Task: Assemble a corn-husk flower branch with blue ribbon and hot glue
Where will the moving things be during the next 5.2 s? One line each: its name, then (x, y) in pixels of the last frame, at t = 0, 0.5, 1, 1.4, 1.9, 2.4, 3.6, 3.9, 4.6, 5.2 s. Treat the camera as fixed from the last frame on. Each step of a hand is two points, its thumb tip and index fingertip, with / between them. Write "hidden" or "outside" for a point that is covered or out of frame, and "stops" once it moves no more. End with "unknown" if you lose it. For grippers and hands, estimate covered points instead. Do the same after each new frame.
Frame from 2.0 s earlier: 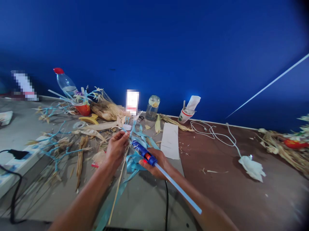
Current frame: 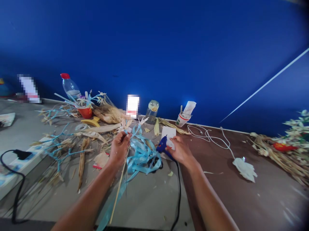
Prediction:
corn-husk flower branch with blue stems: (133, 132) (134, 132) (140, 133) (138, 135) (136, 138) (136, 141) (136, 137) (137, 140) (136, 142) (134, 142)
light blue ribbon: (141, 158) (137, 163) (139, 161) (139, 163) (138, 165) (137, 167) (137, 163) (138, 164) (138, 167) (137, 168)
left hand: (132, 134)/(131, 136) (133, 137)/(132, 138) (136, 139)/(137, 137) (137, 140)/(140, 143) (133, 147)/(135, 148) (130, 149)/(135, 150) (135, 143)/(138, 141) (132, 144)/(141, 140) (134, 147)/(138, 145) (131, 149)/(135, 148)
right hand: (165, 147)/(166, 142) (132, 141)/(133, 143) (137, 140)/(139, 143) (137, 146)/(138, 143) (135, 152)/(135, 148) (132, 155)/(136, 151) (136, 146)/(137, 148) (138, 149)/(141, 148) (136, 151)/(140, 147) (134, 151)/(137, 148)

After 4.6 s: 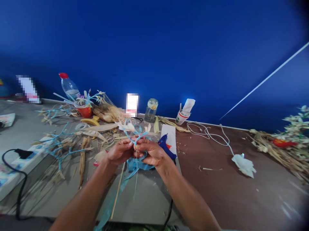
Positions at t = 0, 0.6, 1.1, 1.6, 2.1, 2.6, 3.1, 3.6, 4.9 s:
corn-husk flower branch with blue stems: (135, 139) (133, 140) (132, 141) (134, 135) (139, 132) (139, 134) stops
left hand: (133, 144)/(137, 143) (131, 146)/(134, 145) (130, 147)/(133, 147) (134, 142)/(136, 141) (138, 136)/(139, 137) (138, 139)/(138, 139) (137, 137)/(137, 138) (139, 140)/(142, 138) (139, 139)/(137, 141)
right hand: (135, 148)/(139, 144) (134, 149)/(137, 146) (133, 150)/(135, 148) (135, 145)/(136, 146) (142, 141)/(140, 143) (137, 141)/(140, 145) (137, 142)/(137, 143) (139, 141)/(142, 144) (137, 143)/(139, 143)

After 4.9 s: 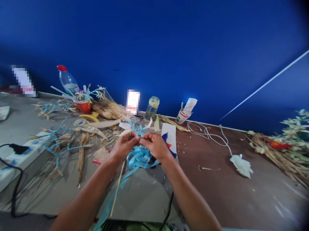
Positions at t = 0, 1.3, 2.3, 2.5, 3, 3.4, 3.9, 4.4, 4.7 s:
left hand: (141, 137)/(138, 139) (138, 135)/(133, 134) (142, 138)/(137, 137) (141, 137)/(137, 137) (140, 138)/(137, 137) (138, 136)/(138, 138) (139, 142)/(139, 140) stops
right hand: (139, 142)/(140, 142) (138, 139)/(135, 135) (140, 140)/(139, 141) (139, 139)/(139, 141) (137, 141)/(140, 142) (139, 142)/(139, 143) (137, 145)/(139, 144) stops

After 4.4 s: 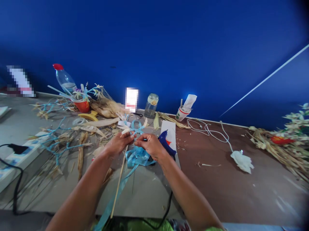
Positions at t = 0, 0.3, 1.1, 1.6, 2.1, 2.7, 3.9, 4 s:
left hand: (137, 136)/(135, 137) (138, 137)/(136, 138) (135, 140)/(136, 139) (137, 136)/(134, 141) (136, 136)/(132, 142) (139, 135)/(135, 138) stops

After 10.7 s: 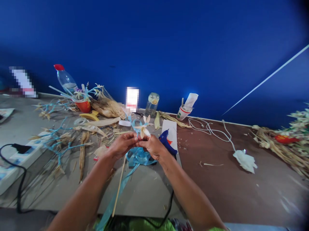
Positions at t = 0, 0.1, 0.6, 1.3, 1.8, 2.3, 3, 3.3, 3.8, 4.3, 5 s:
corn-husk flower branch with blue stems: (139, 129) (137, 129) (135, 128) (135, 128) (136, 127) (137, 127) (137, 128) (137, 128) (130, 128) (124, 125) (118, 125)
light blue ribbon: (139, 157) (138, 157) (138, 156) (138, 155) (139, 155) (139, 155) (138, 156) (139, 156) (141, 153) stops
left hand: (139, 139)/(138, 140) (139, 139)/(136, 140) (140, 137)/(136, 140) (138, 135)/(135, 139) (140, 136)/(136, 138) (139, 137)/(136, 138) (140, 138)/(136, 140) (140, 138)/(136, 141) (134, 137)/(131, 139) (125, 136)/(123, 137) (119, 135)/(118, 136)
right hand: (134, 144)/(139, 142) (134, 144)/(139, 141) (134, 146)/(141, 143) (135, 143)/(142, 143) (136, 142)/(141, 141) (135, 143)/(140, 143) (136, 143)/(138, 144) (135, 144)/(138, 144) (140, 137)/(143, 140) (147, 131)/(145, 133) (137, 126)/(137, 127)

